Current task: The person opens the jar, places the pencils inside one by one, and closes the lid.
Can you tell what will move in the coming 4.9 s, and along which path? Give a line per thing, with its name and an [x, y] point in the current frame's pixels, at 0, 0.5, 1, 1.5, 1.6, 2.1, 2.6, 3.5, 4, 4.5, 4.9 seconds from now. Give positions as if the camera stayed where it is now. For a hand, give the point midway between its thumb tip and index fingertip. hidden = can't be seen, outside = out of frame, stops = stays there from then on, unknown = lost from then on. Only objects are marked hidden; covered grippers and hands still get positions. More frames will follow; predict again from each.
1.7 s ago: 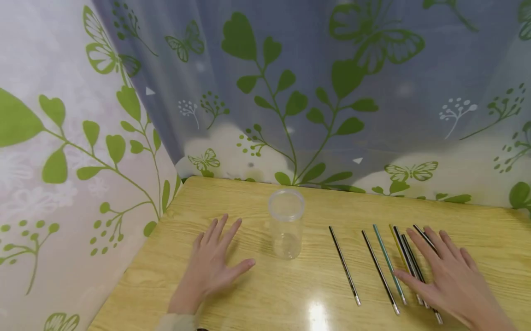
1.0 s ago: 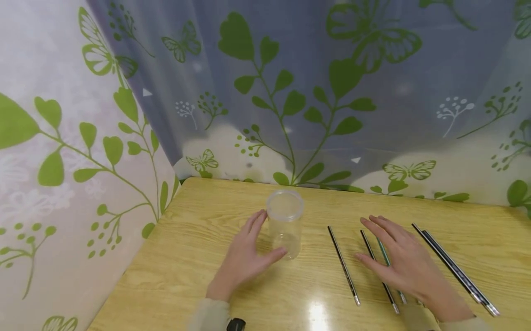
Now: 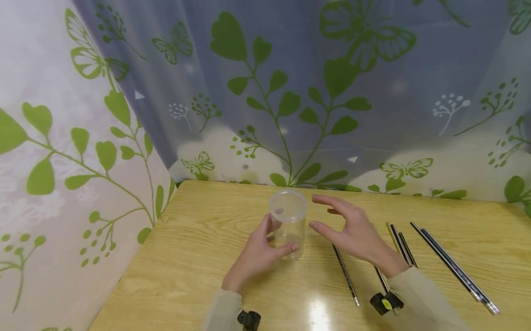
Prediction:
right hand: [310, 208] [292, 209] [287, 212] [289, 212] [289, 212] [286, 207] [285, 206] [292, 208] stops

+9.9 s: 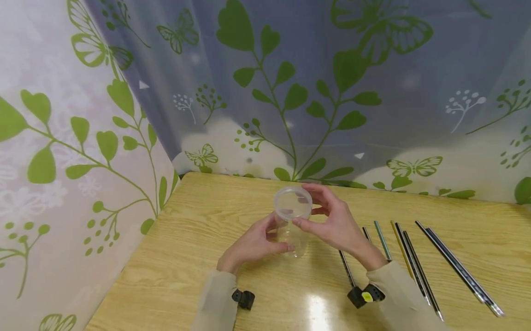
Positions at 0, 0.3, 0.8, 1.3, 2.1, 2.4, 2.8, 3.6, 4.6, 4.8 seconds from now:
clear round jar lid: [293, 203] [293, 202] [292, 203] [292, 203] [293, 201] [295, 200] [297, 199] [302, 203] [318, 212] [322, 214]
right hand: [296, 202] [299, 200] [296, 202] [295, 202] [294, 204] [296, 204] [299, 205] [302, 207] [318, 219] [321, 220]

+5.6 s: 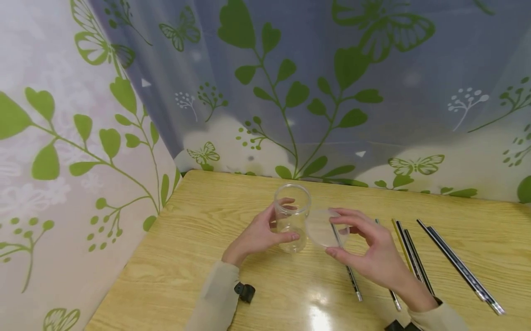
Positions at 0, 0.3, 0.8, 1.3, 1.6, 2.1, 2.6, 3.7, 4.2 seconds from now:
clear round jar lid: [326, 228] [328, 236] [325, 253] [317, 276] [312, 286] [308, 288] stops
right hand: [327, 232] [329, 240] [324, 255] [316, 276] [311, 284] [305, 285] [306, 291] [321, 270] [351, 257]

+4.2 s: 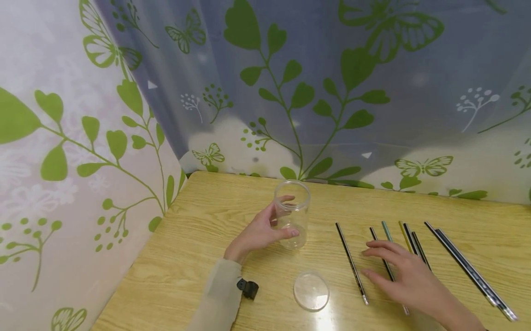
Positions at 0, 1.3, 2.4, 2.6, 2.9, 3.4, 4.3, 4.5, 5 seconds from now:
teal pencil: [387, 234] [396, 261] [395, 243] [396, 242] [393, 237] [392, 219] [391, 191] [394, 186] [389, 182]
right hand: [357, 260] [382, 248] [384, 232] [382, 229] [382, 221] [384, 207] [386, 183] [389, 179] [386, 173]

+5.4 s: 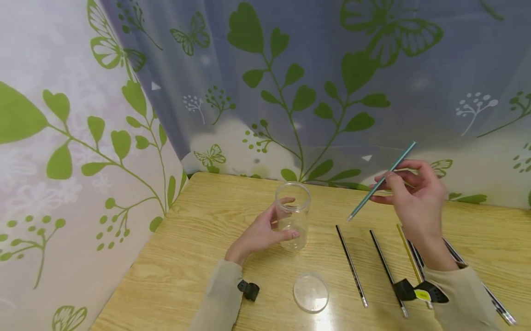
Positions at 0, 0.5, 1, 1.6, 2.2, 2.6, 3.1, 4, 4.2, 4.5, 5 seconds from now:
teal pencil: [382, 180] [367, 181] [351, 176] [334, 164] [309, 183] [301, 194] [296, 207] [295, 214] stops
right hand: [383, 171] [373, 165] [364, 153] [353, 140] [323, 162] [314, 171] [307, 179] [335, 184] [340, 187] [345, 193] [350, 207]

